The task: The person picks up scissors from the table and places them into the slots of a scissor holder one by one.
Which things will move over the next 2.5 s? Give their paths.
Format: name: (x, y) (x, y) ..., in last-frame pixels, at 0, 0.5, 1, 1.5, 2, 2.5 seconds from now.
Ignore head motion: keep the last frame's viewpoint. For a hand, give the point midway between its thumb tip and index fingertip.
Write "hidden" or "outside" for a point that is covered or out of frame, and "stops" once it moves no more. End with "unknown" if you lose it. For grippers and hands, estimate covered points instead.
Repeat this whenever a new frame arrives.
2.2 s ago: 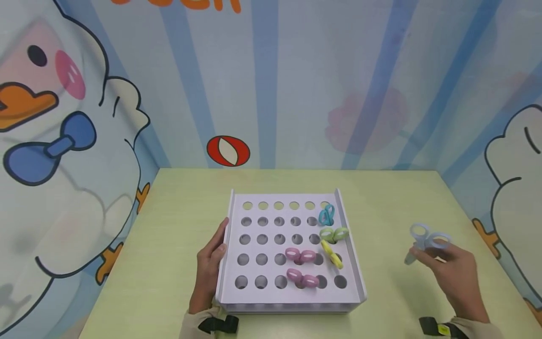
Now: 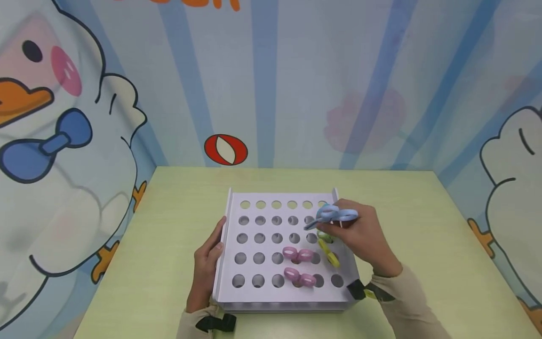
light blue scissors: (328, 218) (311, 220) (302, 225) (296, 234) stops
right hand: (318, 221) (306, 225) (300, 227) (296, 225) (299, 225) (303, 225)

